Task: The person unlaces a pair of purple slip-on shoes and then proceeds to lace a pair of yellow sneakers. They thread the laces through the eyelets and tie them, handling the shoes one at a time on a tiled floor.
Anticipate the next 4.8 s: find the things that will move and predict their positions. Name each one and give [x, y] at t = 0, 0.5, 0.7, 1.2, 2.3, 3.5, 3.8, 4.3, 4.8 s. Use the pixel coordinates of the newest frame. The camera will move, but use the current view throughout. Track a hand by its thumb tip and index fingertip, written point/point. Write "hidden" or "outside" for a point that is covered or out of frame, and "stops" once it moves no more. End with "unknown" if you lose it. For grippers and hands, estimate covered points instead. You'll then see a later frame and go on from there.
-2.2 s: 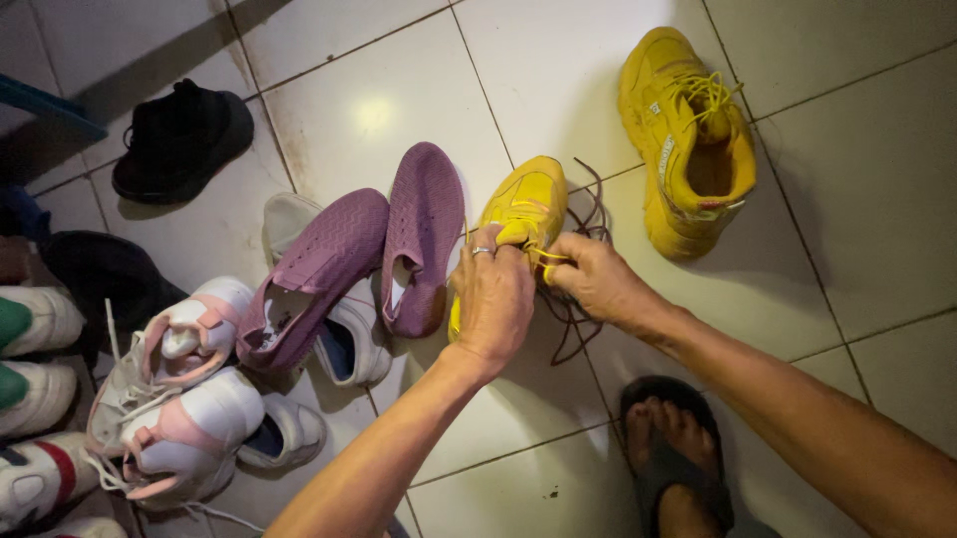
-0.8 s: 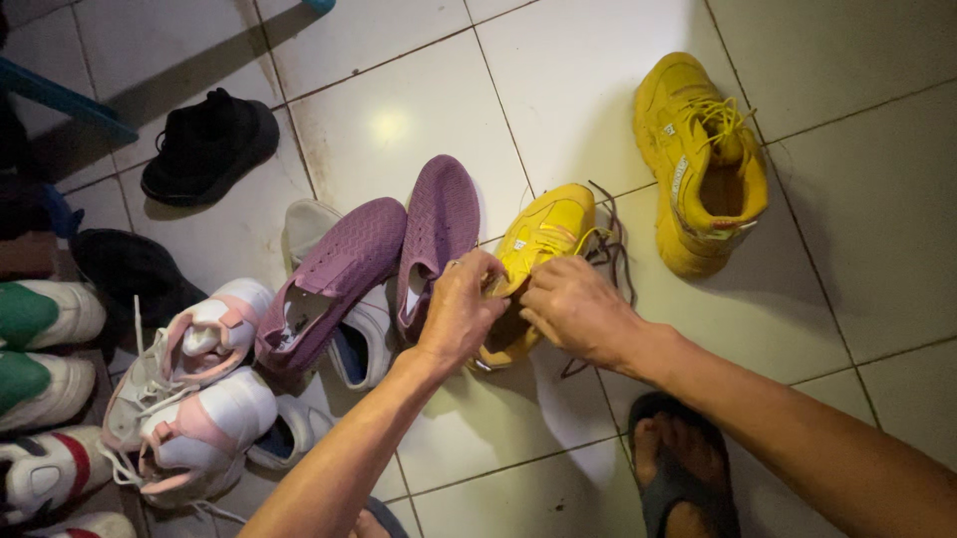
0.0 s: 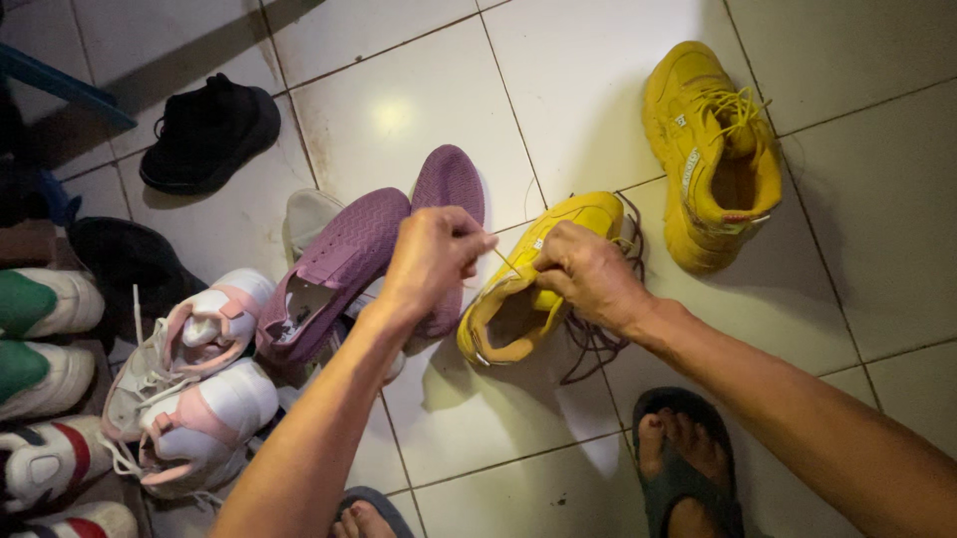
yellow shoelace: [510, 265] [507, 240] [507, 229] [512, 225] [520, 245] [567, 237] [537, 239] [534, 236] [559, 232]
left hand: [490, 240]/[482, 248] [513, 296]/[509, 270] [504, 269]/[497, 240] [486, 259]/[495, 233] [511, 260]/[507, 223] [505, 254]/[500, 220] [505, 261]/[506, 240] [508, 262]/[499, 225] [516, 275]/[512, 262]
right hand: [537, 282]/[541, 268] [530, 271]/[533, 258] [528, 261]/[535, 249] [523, 271]/[522, 263] [539, 280]/[545, 259] [598, 221]/[606, 225] [548, 249]/[553, 233] [528, 269]/[539, 261] [569, 214]/[569, 222]

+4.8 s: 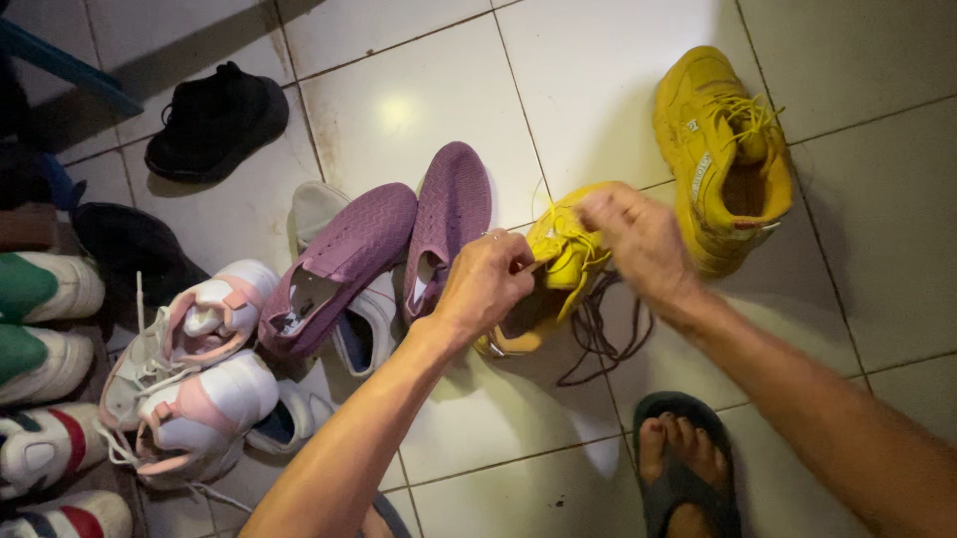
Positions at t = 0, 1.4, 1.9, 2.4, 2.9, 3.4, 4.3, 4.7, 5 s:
yellow shoelace: [571, 235] [537, 272] [557, 251] [539, 286] [570, 237] [547, 248] [579, 236] stops
left hand: [528, 276]/[524, 262] [509, 277]/[526, 261] [518, 281]/[532, 272] [505, 283]/[517, 270] [521, 279]/[532, 268] [519, 281]/[541, 270] [529, 251]/[517, 261] [531, 253]/[519, 262] [534, 259]/[525, 260]
right hand: [584, 216]/[583, 224] [550, 255]/[547, 249] [573, 223]/[583, 222] [560, 267]/[543, 256] [584, 208]/[557, 185] [559, 240]/[553, 224] [563, 281]/[590, 250] [565, 269]/[575, 263] [575, 255]/[577, 259]

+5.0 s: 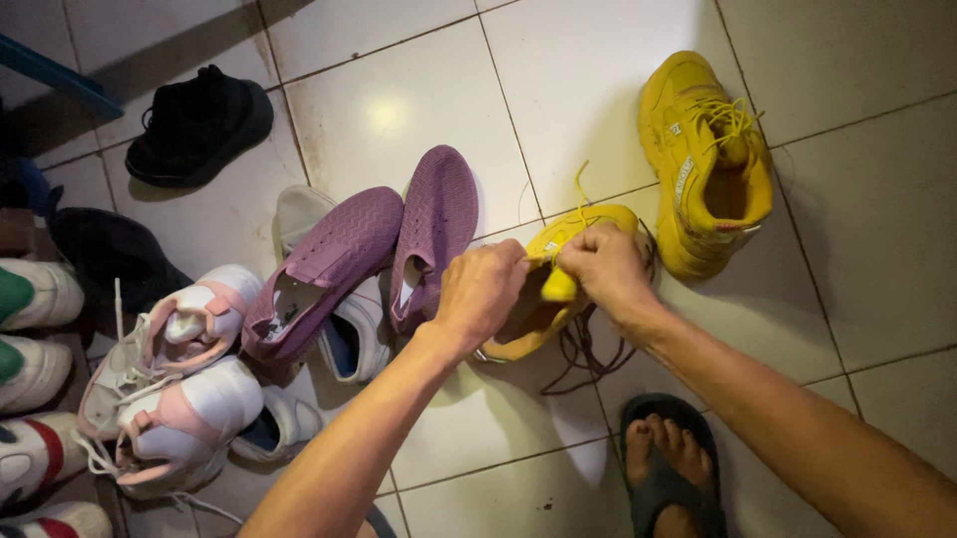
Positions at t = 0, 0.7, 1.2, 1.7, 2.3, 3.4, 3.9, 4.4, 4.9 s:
yellow sneaker: [552, 282] [542, 272] [546, 269] [547, 268] [521, 282] stops
yellow shoelace: [570, 235] [548, 232] [550, 256] [555, 247] [532, 278] [524, 292] [525, 283] [527, 282] [518, 258]
left hand: [525, 261]/[516, 263] [516, 254]/[517, 235] [516, 266]/[542, 237] [532, 286]/[554, 263] [527, 309]/[520, 281] [507, 338]/[514, 333] [489, 253]/[491, 254] [516, 271]/[507, 257] [466, 162]/[467, 176]
right hand: [566, 257]/[568, 262] [575, 259]/[553, 253] [595, 209]/[585, 204] [594, 209]/[601, 200] [575, 220]/[585, 209] [571, 227]/[580, 214] stops

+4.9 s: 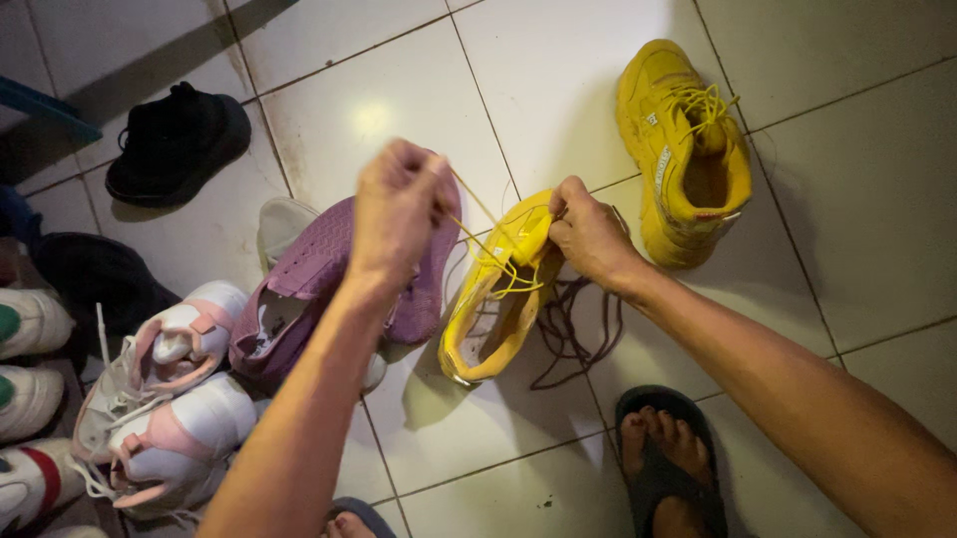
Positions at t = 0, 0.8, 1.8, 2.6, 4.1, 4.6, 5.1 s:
yellow shoelace: [496, 256] [509, 269] [510, 266] [504, 250] [673, 274] [478, 244] [500, 237]
left hand: [439, 161]/[441, 175] [500, 254]/[486, 259] [513, 287]/[513, 266] [503, 210]/[490, 233] [576, 281]/[633, 231] [442, 248]/[424, 223] [470, 279]/[471, 276]
right hand: [554, 224]/[560, 209] [553, 223]/[558, 207] [549, 220]/[557, 205] [547, 225]/[557, 211] [539, 244]/[533, 214] [548, 230]/[543, 222] [526, 330]/[502, 303]

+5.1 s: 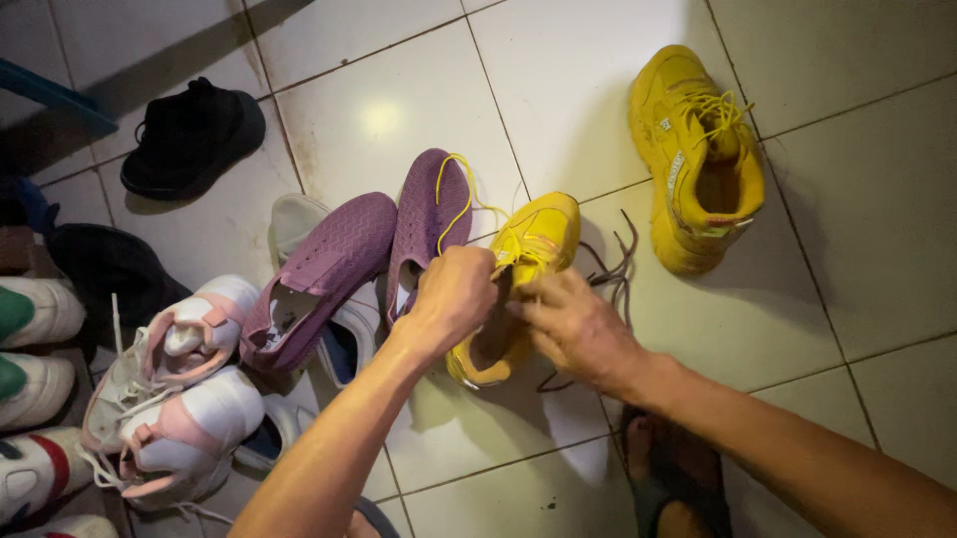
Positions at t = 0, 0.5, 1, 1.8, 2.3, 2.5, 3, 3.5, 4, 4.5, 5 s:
yellow shoelace: [510, 242] [511, 237] [520, 243] [530, 240] [521, 239] [519, 240] [512, 240] [512, 239] [507, 235] [519, 245] [522, 253]
left hand: [480, 284]/[481, 281] [486, 278]/[488, 278] [486, 278]/[487, 278] [488, 283]/[487, 278] [500, 289]/[490, 283] [503, 291]/[493, 282] [495, 282]/[488, 280] [500, 273]/[507, 264] [499, 267]/[533, 247] [498, 274]/[525, 258] [502, 275]/[514, 260]
right hand: [536, 336]/[512, 309] [537, 261]/[528, 245] [539, 232]/[540, 228] [623, 171]/[591, 124] [530, 250]/[524, 238] [536, 249]/[529, 243] [529, 233]/[528, 232] [523, 242]/[525, 235] [524, 239]/[530, 239] [523, 245]/[526, 248] [531, 255]/[527, 252]

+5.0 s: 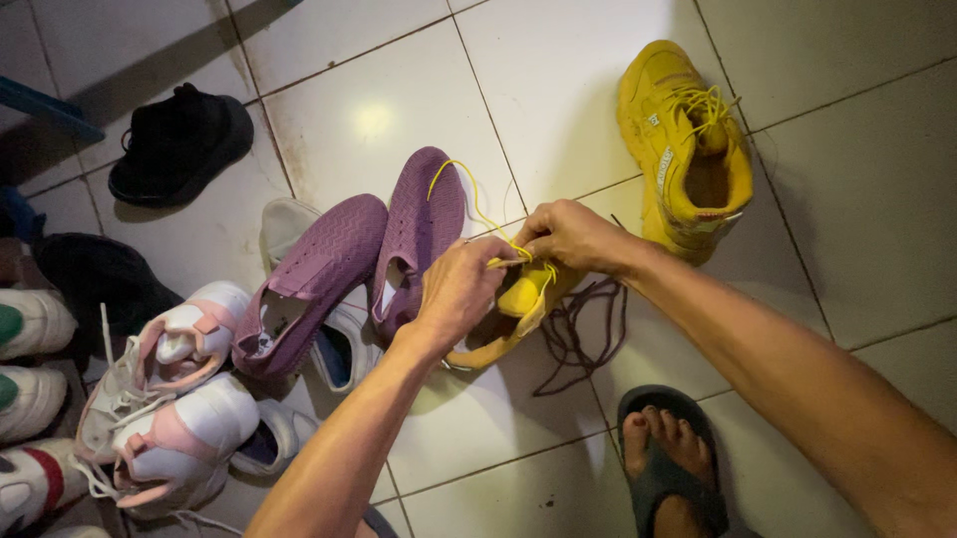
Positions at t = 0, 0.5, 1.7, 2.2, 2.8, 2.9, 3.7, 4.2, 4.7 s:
yellow sneaker: [522, 293] [520, 292] [516, 303] [515, 299] [521, 284] [516, 277] stops
yellow shoelace: [519, 250] [514, 241] [517, 257] [509, 242] [525, 223] [524, 232] stops
left hand: [499, 271]/[510, 257] [506, 267]/[531, 253] [510, 270]/[504, 268] [510, 268]/[506, 266] [503, 255]/[496, 257] stops
right hand: [528, 252]/[524, 248] [528, 253]/[525, 248] [535, 269]/[534, 265] [536, 268]/[537, 258] [564, 190]/[561, 158] [576, 191]/[575, 170] [542, 252]/[548, 252] [544, 252]/[549, 256] [548, 223]/[547, 228]

